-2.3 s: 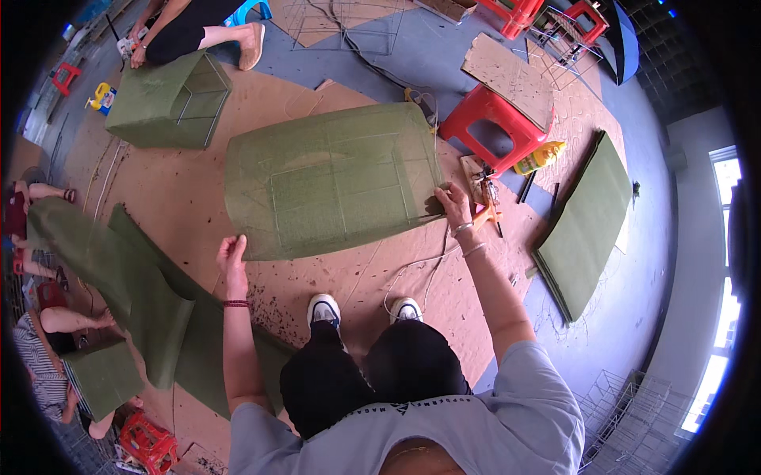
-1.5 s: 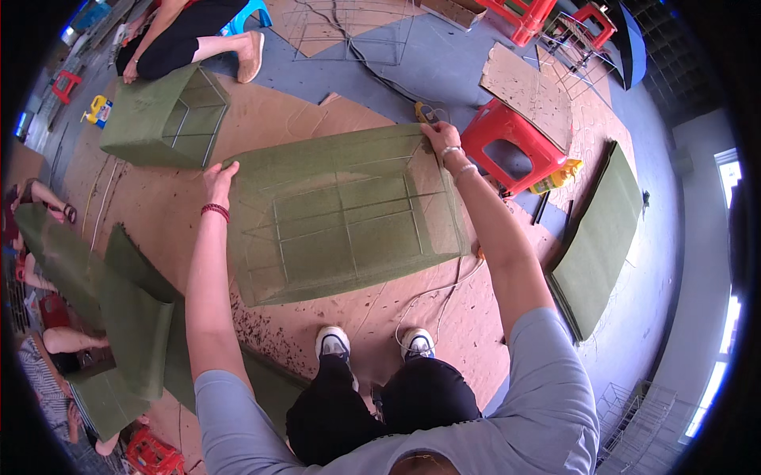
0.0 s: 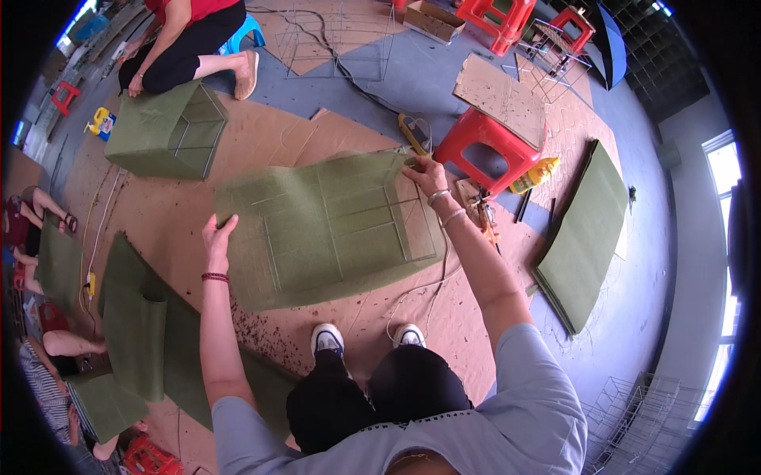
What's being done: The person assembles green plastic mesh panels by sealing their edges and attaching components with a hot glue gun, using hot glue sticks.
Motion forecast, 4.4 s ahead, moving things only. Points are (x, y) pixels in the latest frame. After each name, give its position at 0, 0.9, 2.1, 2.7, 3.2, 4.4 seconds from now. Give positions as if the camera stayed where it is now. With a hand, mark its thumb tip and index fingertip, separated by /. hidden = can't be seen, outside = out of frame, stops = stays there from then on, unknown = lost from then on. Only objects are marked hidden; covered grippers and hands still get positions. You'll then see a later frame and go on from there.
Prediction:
green mesh-covered wire frame: (329, 228) (330, 225) (319, 247) (343, 246) (342, 245) (333, 226)
left hand: (235, 216)/(233, 212) (231, 184)/(230, 184) (279, 116)/(271, 114) (353, 139)/(353, 130) (354, 140)/(354, 132) (241, 287)/(248, 287)
right hand: (402, 169)/(407, 164) (403, 144)/(411, 143) (419, 285)/(411, 281) (426, 307)/(421, 315) (359, 138)/(364, 114) (410, 144)/(411, 137)

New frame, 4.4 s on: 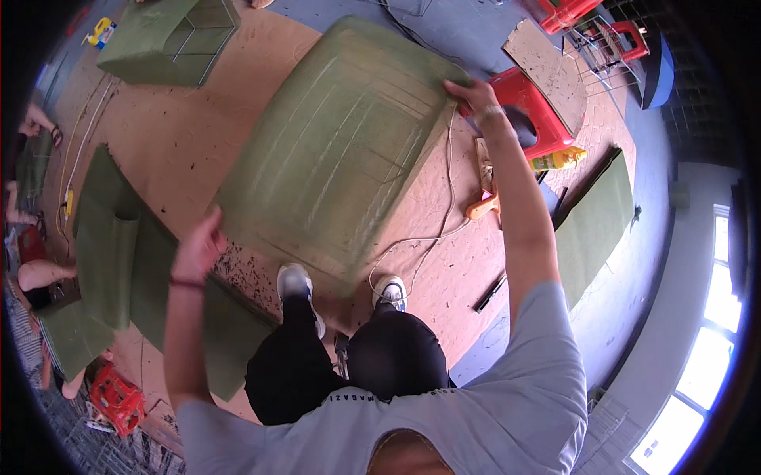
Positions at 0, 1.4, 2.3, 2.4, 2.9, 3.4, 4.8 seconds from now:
green mesh-covered wire frame: (337, 154) (334, 166) (338, 166) (339, 168) (339, 161) (337, 161) (364, 166)
left hand: (217, 211)/(225, 211) (232, 236)/(233, 228) (234, 235)/(235, 233) (233, 234)/(234, 231) (219, 227)/(217, 224) (228, 239)/(213, 239) (364, 217)/(394, 210)
right hand: (443, 84)/(445, 78) (441, 195)/(445, 191) (443, 197)/(449, 193) (446, 196)/(454, 199) (434, 198)/(432, 206) (433, 198)/(431, 204) (441, 213)/(442, 201)

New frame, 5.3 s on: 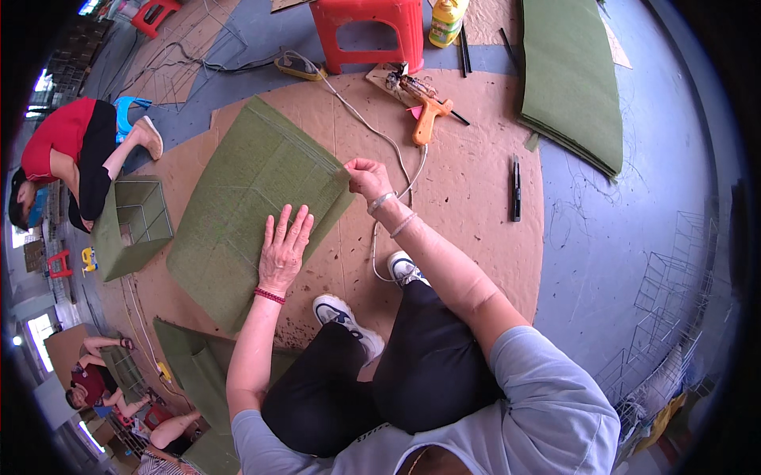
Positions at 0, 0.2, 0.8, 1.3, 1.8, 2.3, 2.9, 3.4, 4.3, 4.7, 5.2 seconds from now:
green mesh-covered wire frame: (256, 208) (258, 206) (252, 203) (243, 218) (238, 224) (237, 228) (240, 231) (241, 228) (242, 224) stops
orange hot glue gun: (429, 106) (429, 106) (428, 105) (457, 162) (367, 251) (353, 251) (362, 245) (371, 238) (370, 228) (376, 222) (386, 211)
left hand: (300, 240)/(311, 215) (301, 240)/(309, 214) (298, 245)/(298, 217) (289, 239)/(280, 209) (276, 239)/(270, 209) stops
right hand: (341, 169)/(341, 173) (355, 160)/(355, 163) (415, 117)/(421, 116) (449, 172)/(450, 148) (387, 277)/(376, 252) (374, 278)/(366, 260) (379, 270)/(375, 257) (387, 261)/(384, 253) (388, 249)/(382, 247) (391, 247)/(387, 240) (400, 234)/(396, 226)

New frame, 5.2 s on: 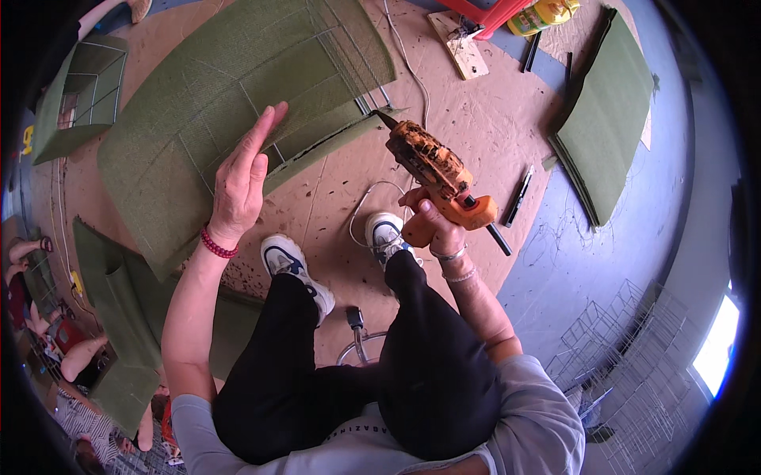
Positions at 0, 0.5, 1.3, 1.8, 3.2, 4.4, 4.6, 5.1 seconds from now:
orange hot glue gun: (436, 176) (444, 176) (422, 183) (407, 188) (444, 176) (461, 168) (452, 178) (483, 126)
right hand: (421, 204)/(414, 190) (425, 203)/(419, 192) (405, 215)/(398, 204) (392, 222)/(387, 203) (427, 204)/(421, 194) (443, 196)/(436, 186) (439, 205)/(427, 191) (482, 123)/(466, 121)

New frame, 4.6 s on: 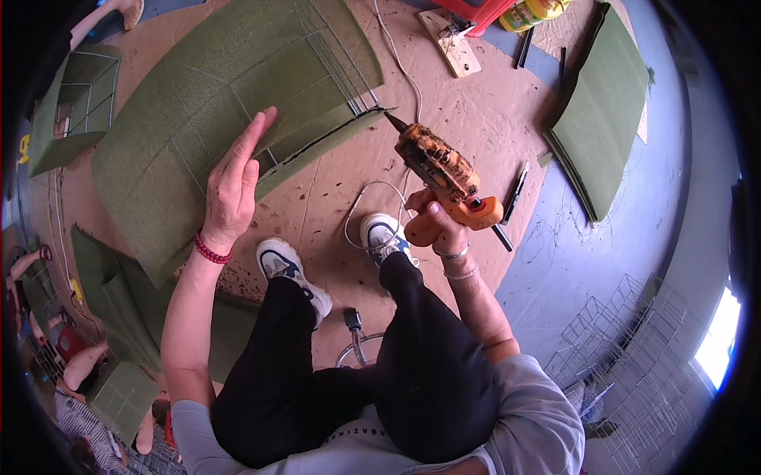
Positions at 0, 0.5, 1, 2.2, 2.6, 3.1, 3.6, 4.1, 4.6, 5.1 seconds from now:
green mesh-covered wire frame: (225, 121) (230, 106) (244, 86) (233, 103) (238, 99) (249, 89) (250, 90) (241, 93) stops
orange hot glue gun: (445, 177) (476, 125) (472, 74) stops
left hand: (254, 158)/(262, 112) (257, 165)/(268, 121) (254, 169)/(263, 125) (275, 189)/(284, 177) (277, 190)/(287, 178) stops
right hand: (432, 205)/(420, 191) (475, 121)/(459, 120) (477, 68)/(466, 66) (398, 121)/(400, 138) (396, 127)/(397, 144) (393, 132)/(391, 147) (388, 134)/(389, 145) (385, 130)/(380, 140) (374, 134)/(370, 130) (368, 127)/(362, 133)

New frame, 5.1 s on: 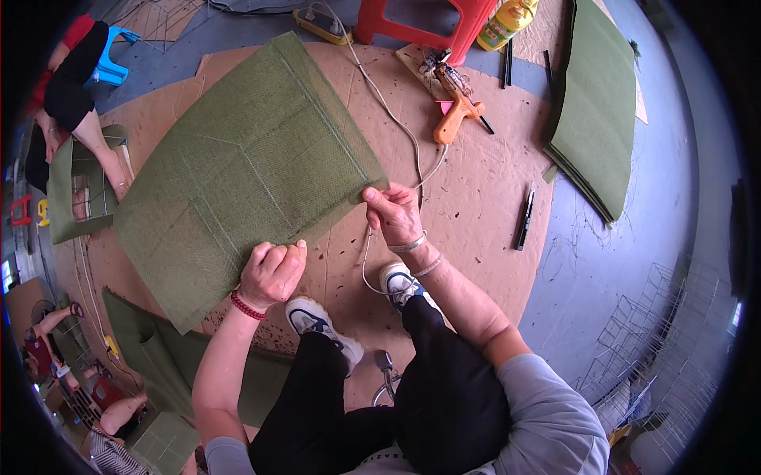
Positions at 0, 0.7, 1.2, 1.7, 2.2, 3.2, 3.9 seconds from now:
green mesh-covered wire frame: (246, 178) (241, 177) (240, 178) (239, 180) (241, 182) (240, 183) (232, 189)
left hand: (295, 254)/(301, 245) (295, 249)/(300, 238) (297, 250)/(302, 239) (298, 250)/(303, 241) (345, 215)/(345, 216) (340, 199)/(344, 206) (344, 199)/(350, 201)
right hand: (365, 192)/(361, 197) (365, 190)/(362, 197) (351, 194)/(347, 202) (352, 189)/(348, 199) (354, 190)/(352, 196) (382, 176)/(377, 184) (356, 196)/(357, 118)

